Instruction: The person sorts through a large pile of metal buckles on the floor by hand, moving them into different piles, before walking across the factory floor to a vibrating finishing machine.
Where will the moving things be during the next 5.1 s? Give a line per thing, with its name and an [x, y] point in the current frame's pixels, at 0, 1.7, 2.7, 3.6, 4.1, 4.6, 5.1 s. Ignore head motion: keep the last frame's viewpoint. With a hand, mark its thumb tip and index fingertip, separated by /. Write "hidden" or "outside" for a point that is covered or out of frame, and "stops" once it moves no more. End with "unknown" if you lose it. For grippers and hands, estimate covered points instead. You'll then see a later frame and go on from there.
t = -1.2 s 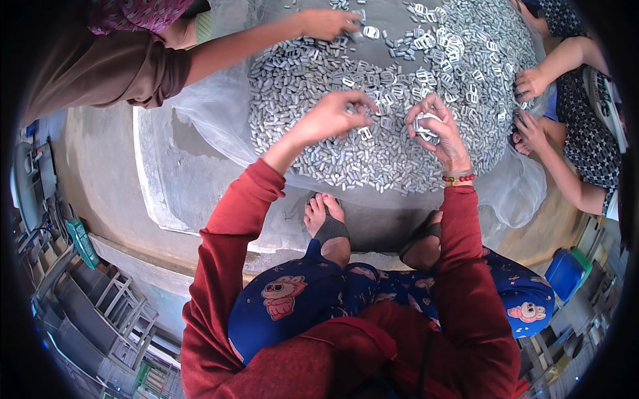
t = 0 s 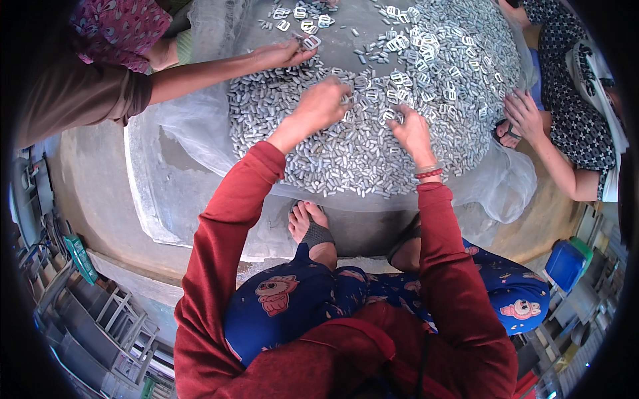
bunch of metal buckles: hidden hidden hidden [389, 103] [373, 107] [369, 111] [364, 114]
left hand: [350, 107]/[344, 96] [383, 133]/[387, 110] [351, 108]/[357, 85] [306, 68]/[312, 71] [333, 97]/[316, 90] [358, 101]/[357, 82] [361, 114]/[360, 102]
right hand: [390, 121]/[398, 112] [382, 104]/[365, 95] [394, 139]/[400, 102] [385, 102]/[381, 95] [385, 99]/[367, 98] [372, 96]/[367, 78] [366, 115]/[352, 99]

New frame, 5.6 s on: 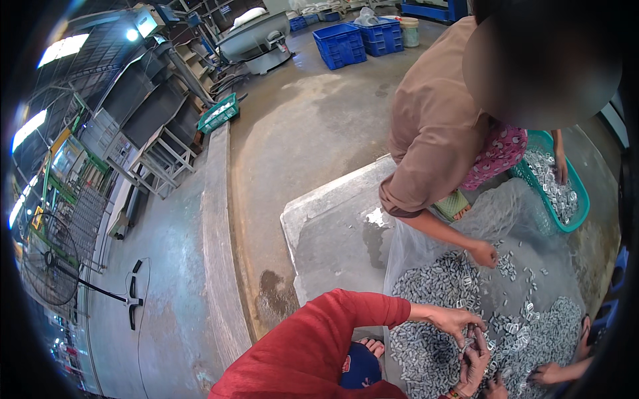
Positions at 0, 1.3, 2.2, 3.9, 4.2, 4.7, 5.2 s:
bunch of metal buckles: [471, 344] [468, 325] hidden hidden hidden [476, 348] hidden
left hand: [462, 346]/[477, 332] [471, 317]/[474, 313] [459, 304]/[462, 300] [440, 324]/[451, 318] [443, 314]/[452, 310] [449, 301]/[462, 290] [464, 278]/[461, 275]
right hand: [470, 348]/[475, 331] [466, 326]/[466, 321] [468, 330]/[469, 323] [457, 344]/[463, 344] [459, 338]/[467, 339] [487, 341]/[484, 339] [444, 322]/[451, 324]

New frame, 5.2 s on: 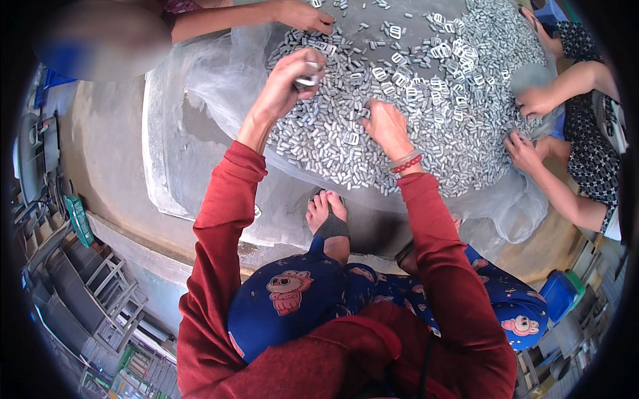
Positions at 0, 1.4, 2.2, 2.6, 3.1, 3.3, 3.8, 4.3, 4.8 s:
bunch of metal buckles: hidden [450, 121] [445, 135] [447, 132] [449, 128] [449, 126] [457, 128] [465, 130] [428, 97]
bunch of metal buckles: [307, 78] hidden hidden [341, 75] [351, 79] [355, 81] [366, 86] [374, 112] [341, 74]
left hand: [315, 72]/[310, 72] [379, 104]/[370, 94] [378, 107]/[372, 101] [349, 62]/[364, 68] [378, 111]/[371, 107] [385, 119]/[383, 113] [365, 53]/[383, 73] [384, 124]/[384, 118] [369, 70]/[372, 77]
right hand: [362, 119]/[372, 113] [451, 101]/[443, 98] [438, 121]/[436, 119] [398, 110]/[398, 111] [418, 123]/[419, 122] [440, 109]/[440, 111] [411, 108]/[415, 103] [467, 123]/[469, 123] [426, 78]/[416, 78]

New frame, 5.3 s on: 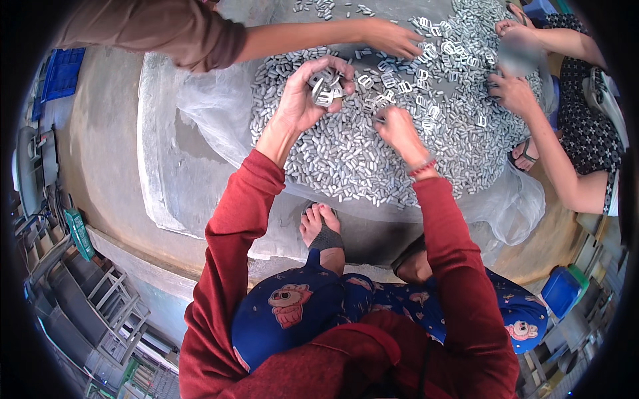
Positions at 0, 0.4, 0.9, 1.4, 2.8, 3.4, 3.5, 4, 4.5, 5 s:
bunch of metal buckles: [380, 119] [437, 142] [424, 124] [424, 134] [444, 140] [421, 130] [420, 127] [428, 67] [431, 1] hidden
bunch of metal buckles: [326, 88] [365, 88] [328, 94] hidden [374, 79] [324, 95] [330, 94] hidden hidden hidden
left hand: [323, 57]/[343, 70] [375, 99]/[371, 95] [338, 72]/[351, 81] [372, 121]/[373, 114] [384, 87]/[379, 85] [326, 68]/[340, 74] [336, 67]/[349, 81] [407, 161]/[414, 133] [343, 99]/[346, 91] [360, 73]/[356, 62]
right hand: [381, 119]/[380, 117] [431, 127]/[425, 119] [420, 108]/[414, 105] [417, 115]/[418, 119] [444, 120]/[442, 126] [424, 112]/[418, 108] [425, 114]/[416, 111] [413, 130]/[396, 118] [418, 6]/outside [423, 48]/[426, 37]

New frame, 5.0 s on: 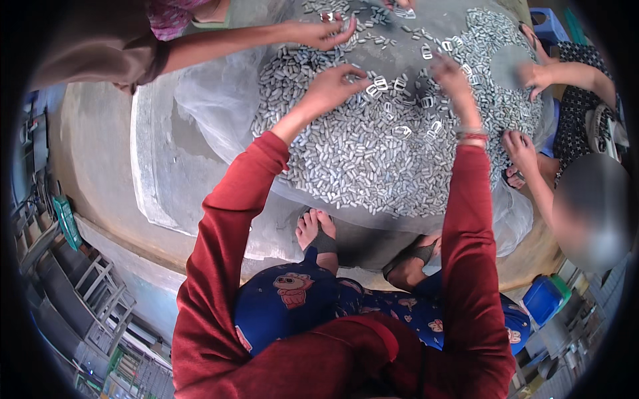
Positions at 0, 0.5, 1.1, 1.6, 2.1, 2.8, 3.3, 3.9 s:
bunch of metal buckles: hidden hidden [392, 137] [406, 128] [381, 134] [413, 137] [436, 140] [418, 138]
bunch of metal buckles: hidden hidden [326, 96] [318, 105] [309, 115] [355, 117] hidden hidden
left hand: [362, 85]/[358, 72] [370, 116]/[362, 109] [322, 100]/[331, 96] [324, 123]/[305, 115] [323, 105]/[317, 102] [372, 132]/[365, 129] [367, 130]/[359, 119] [397, 163]/[394, 163]
right hand: [426, 63]/[430, 50] [375, 140]/[386, 121] [393, 117]/[389, 101] [399, 125]/[393, 115] [381, 135]/[381, 131] [392, 110]/[391, 103] [435, 123]/[426, 115] [409, 143]/[405, 140]

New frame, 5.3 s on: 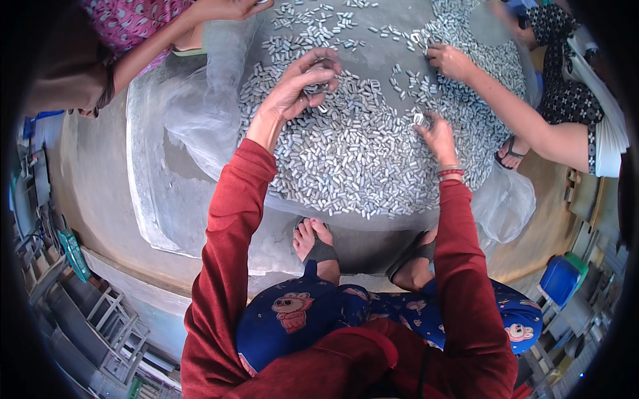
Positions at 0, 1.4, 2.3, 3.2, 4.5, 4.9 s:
bunch of metal buckles: [423, 123] [419, 141] [420, 139] [454, 172] [447, 180] [428, 151]
bunch of metal buckles: [318, 80] [346, 87] [325, 103] hidden hidden hidden
left hand: [333, 71]/[337, 66] [361, 77]/[356, 80] [332, 83]/[341, 84] [396, 113]/[386, 109] [389, 132]/[396, 128] [358, 104]/[374, 91]
right hand: [417, 129]/[423, 117] [405, 122]/[398, 112] [416, 142]/[420, 133] [467, 161]/[465, 152] [461, 168]/[457, 160] [446, 135]/[436, 130]

